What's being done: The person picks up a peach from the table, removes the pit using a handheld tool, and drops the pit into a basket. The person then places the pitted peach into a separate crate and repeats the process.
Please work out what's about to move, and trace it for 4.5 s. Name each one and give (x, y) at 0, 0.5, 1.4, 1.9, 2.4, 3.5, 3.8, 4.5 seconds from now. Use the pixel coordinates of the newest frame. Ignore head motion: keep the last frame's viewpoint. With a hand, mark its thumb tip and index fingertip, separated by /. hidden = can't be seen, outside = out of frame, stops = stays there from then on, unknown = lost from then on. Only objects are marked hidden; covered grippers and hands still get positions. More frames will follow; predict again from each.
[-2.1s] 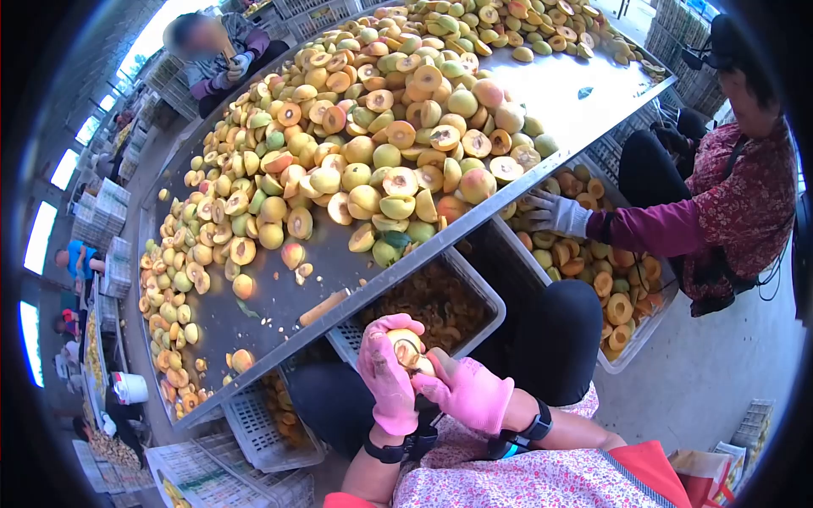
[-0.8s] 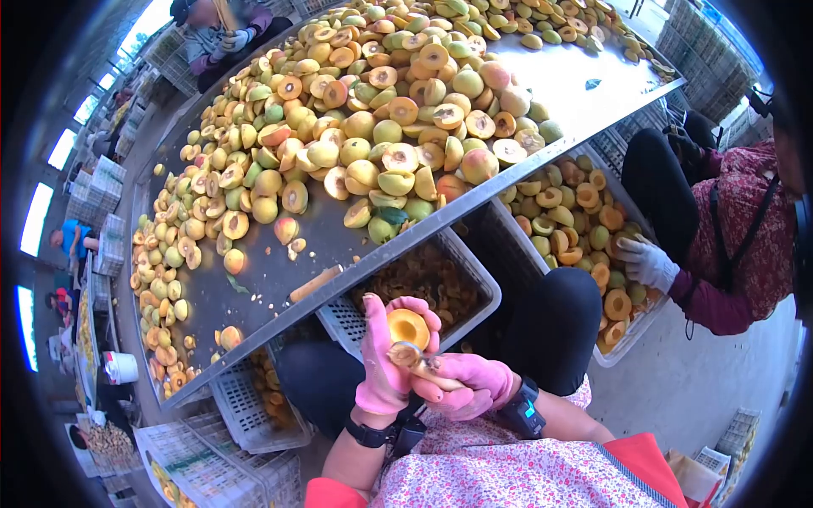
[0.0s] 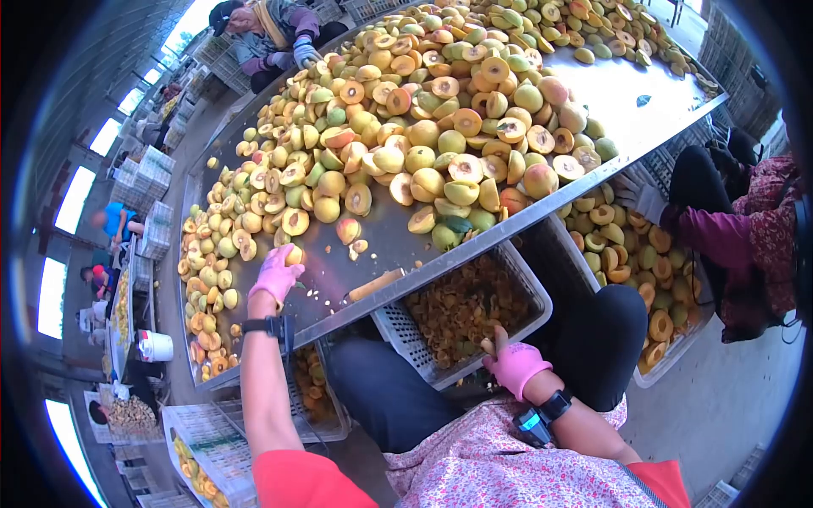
pitting tool with wooden handle: (493, 348) (452, 354) (463, 357) (460, 369) (456, 369) (480, 366) (489, 354) (482, 348)
peach half: (292, 257) (376, 306) (451, 340) (444, 352) (445, 350) (435, 342) (286, 377) hidden
left hand: (302, 267)/(292, 248) (348, 282)/(391, 294) (439, 342)/(443, 322) (442, 357)/(439, 327) (432, 353)/(441, 332) (408, 326)/(440, 323) (280, 367)/(270, 366) (376, 200)/(359, 193)
right hand: (487, 359)/(499, 332) (444, 370)/(454, 358) (456, 366)/(466, 373) (461, 375)/(466, 402) (457, 375)/(460, 399) (489, 354)/(481, 389) (486, 365)/(496, 339) (482, 363)/(491, 353)

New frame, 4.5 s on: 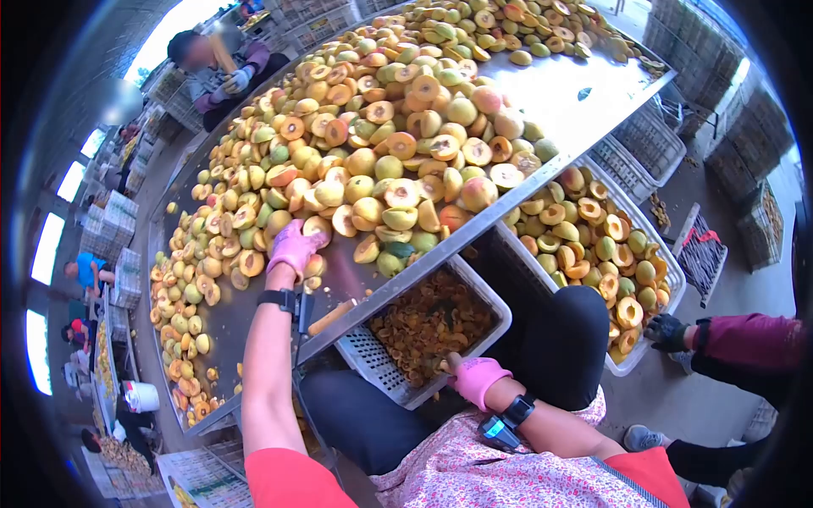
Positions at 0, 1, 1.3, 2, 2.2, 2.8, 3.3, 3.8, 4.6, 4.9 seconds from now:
pitting tool with wooden handle: (446, 364) (419, 368) (417, 373) (417, 378) (420, 381) (422, 373) (419, 380) (417, 387) (417, 401) (418, 402)
peach half: (315, 230) (400, 350) (399, 355) (398, 363) (404, 365) (394, 361) (403, 371) (403, 376) (403, 390) (405, 391)
left hand: (323, 235)/(307, 229) (365, 342)/(399, 329) (368, 349)/(397, 332) (369, 367)/(391, 342) (373, 352)/(403, 345) (364, 359)/(380, 328) (372, 359)/(398, 348) (393, 351)/(420, 357) (375, 369)/(403, 375) (378, 365)/(405, 376)
right hand: (448, 379)/(456, 368) (411, 383)/(430, 376) (409, 386)/(426, 381) (409, 391)/(424, 386) (413, 395)/(427, 392) (416, 388)/(428, 381) (412, 393)/(427, 382) (411, 400)/(428, 395) (421, 406)/(433, 433) (423, 400)/(432, 431)

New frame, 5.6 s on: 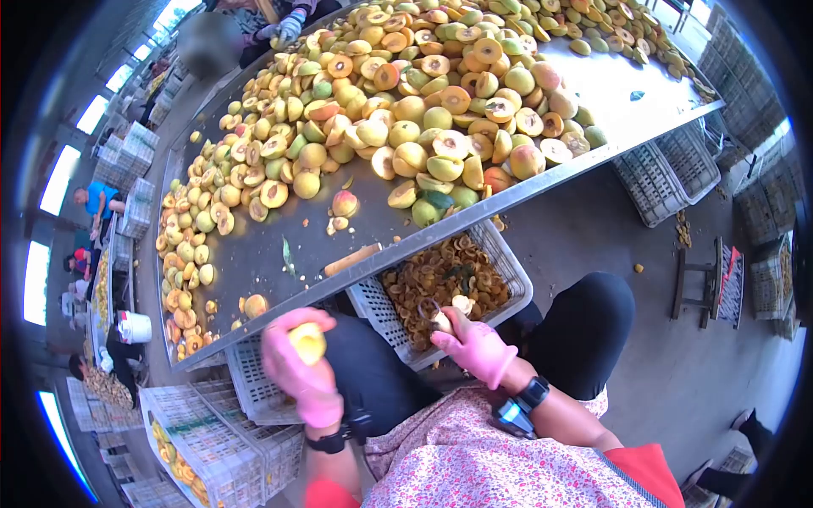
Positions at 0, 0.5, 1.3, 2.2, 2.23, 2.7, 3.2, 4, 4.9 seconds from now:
pitting tool with wooden handle: (441, 321) (458, 332) (420, 346) (425, 359) (426, 358) (423, 367) (424, 363) (426, 333) (453, 332)
peach half: (384, 163) (384, 163) (395, 328) (413, 341) (413, 341) (415, 350) (415, 347) (286, 356) hidden
left hand: (284, 327)/(310, 321) (365, 183)/(360, 183) (366, 300)/(397, 300) (369, 318)/(415, 318) (370, 316)/(416, 320) (387, 305)/(428, 337) (382, 307)/(429, 338) (232, 348)/(278, 333) (419, 170)/(398, 149)
right hand: (435, 338)/(442, 332) (455, 344)/(468, 337) (413, 361)/(432, 353) (419, 371)/(427, 371) (419, 371)/(429, 370) (416, 378)/(428, 371) (420, 372)/(427, 393) (424, 347)/(434, 347) (450, 345)/(463, 337)

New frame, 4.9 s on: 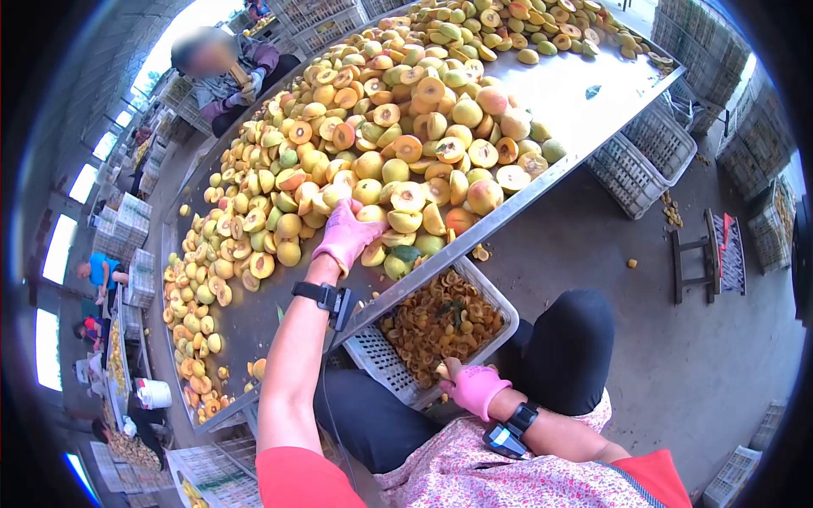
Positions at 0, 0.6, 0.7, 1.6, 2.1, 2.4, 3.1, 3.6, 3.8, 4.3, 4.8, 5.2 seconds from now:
pitting tool with wooden handle: (443, 371) (419, 373) (418, 376) (421, 381) (404, 403) (404, 408) (435, 365) (426, 370) (427, 363) (437, 357) (426, 367) (428, 368)
peach half: (371, 217) (379, 349) (395, 361) (401, 366) (387, 389) (395, 390) (384, 360) (263, 408) hidden hidden hidden hidden
peach half: hidden (355, 244) (355, 244) (355, 244) (355, 244) (355, 244) (355, 244) (355, 244) (355, 244) (349, 241) (402, 349) (411, 354)
left hand: (383, 226)/(362, 209) (352, 330)/(389, 326) (366, 342)/(403, 335) (386, 352)/(407, 350) (339, 371)/(391, 370) (356, 353)/(407, 379) (346, 350)/(377, 334) (264, 397)/(253, 389) (297, 306)/(287, 295) (358, 238)/(351, 228) (369, 331)/(407, 323) (380, 345)/(413, 328)
right hand: (442, 383)/(454, 373) (411, 388)/(427, 367) (409, 393)/(433, 382) (413, 391)/(431, 386) (401, 413)/(406, 414) (402, 415)/(412, 435) (415, 386)/(415, 371) (427, 384)/(430, 348) (420, 377)/(430, 356) (431, 371)/(442, 357) (419, 382)/(437, 372) (421, 380)/(437, 368)

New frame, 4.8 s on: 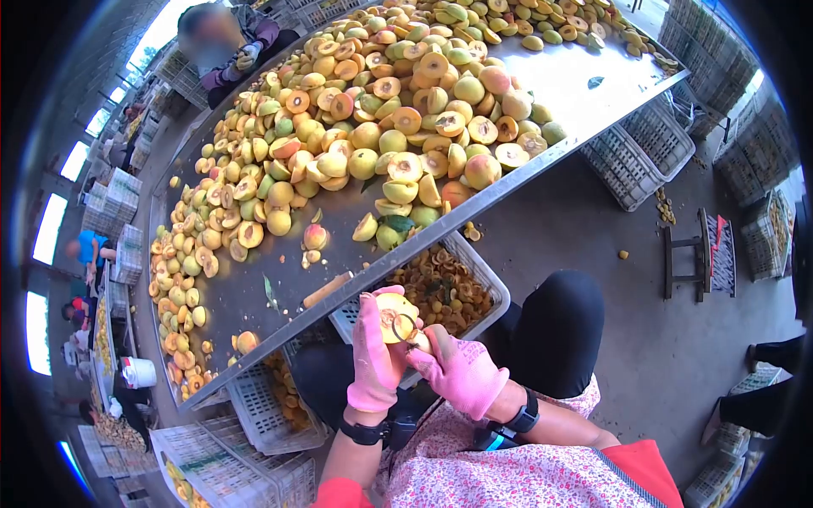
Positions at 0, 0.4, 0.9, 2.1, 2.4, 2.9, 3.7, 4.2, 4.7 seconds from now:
pitting tool with wooden handle: (418, 339) (420, 341) (416, 347) (434, 370) (433, 371) (438, 314) (419, 337) (410, 336) (405, 352)
peach half: (395, 317) (405, 322) (403, 330) (414, 341) (413, 340) (367, 329) hidden hidden hidden
peach half: (278, 222) (278, 222) (278, 222) (278, 222) (278, 222) (278, 222) (278, 222) (291, 267) (389, 337)
left hand: (361, 298)/(400, 292) (372, 312)/(405, 298) (371, 321)/(400, 308) (386, 331)/(420, 325) (387, 320)/(416, 319) (376, 331)/(372, 308) (263, 247)/(255, 243) (278, 243)/(300, 242) (358, 330)/(386, 313)
right hand: (410, 354)/(429, 346) (412, 353)/(429, 341) (409, 361)/(428, 349) (434, 351)/(440, 382) (435, 350)/(436, 384) (426, 327)/(425, 338) (412, 346)/(419, 357) (408, 347)/(418, 351) (401, 366)/(418, 362)

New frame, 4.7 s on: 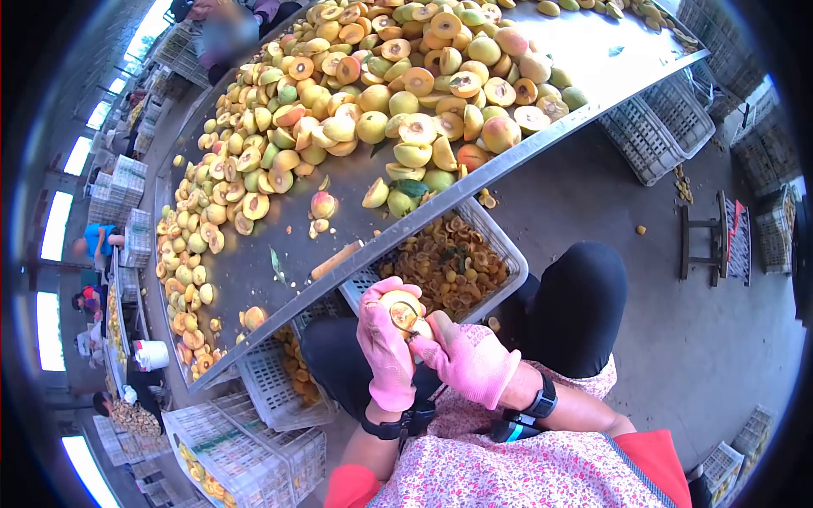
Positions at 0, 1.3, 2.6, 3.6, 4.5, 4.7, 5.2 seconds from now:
pitting tool with wooden handle: (419, 328) (463, 335) (436, 308) (431, 335) (429, 346) (424, 327) (400, 357)
peach half: hidden hidden (327, 164) (410, 322) (411, 334) (402, 309) (383, 338)
left hand: (367, 305)/(398, 285) (369, 314)/(410, 285) (322, 151)/(331, 152) (381, 302)/(414, 289) (402, 305)/(428, 315) (413, 342)/(391, 275) (332, 310)/(381, 310)
right hand: (414, 343)/(433, 338) (472, 316)/(472, 357) (434, 319)/(428, 329) (428, 351)/(449, 341) (424, 364)/(442, 357) (422, 337)/(427, 350) (399, 369)/(404, 382)

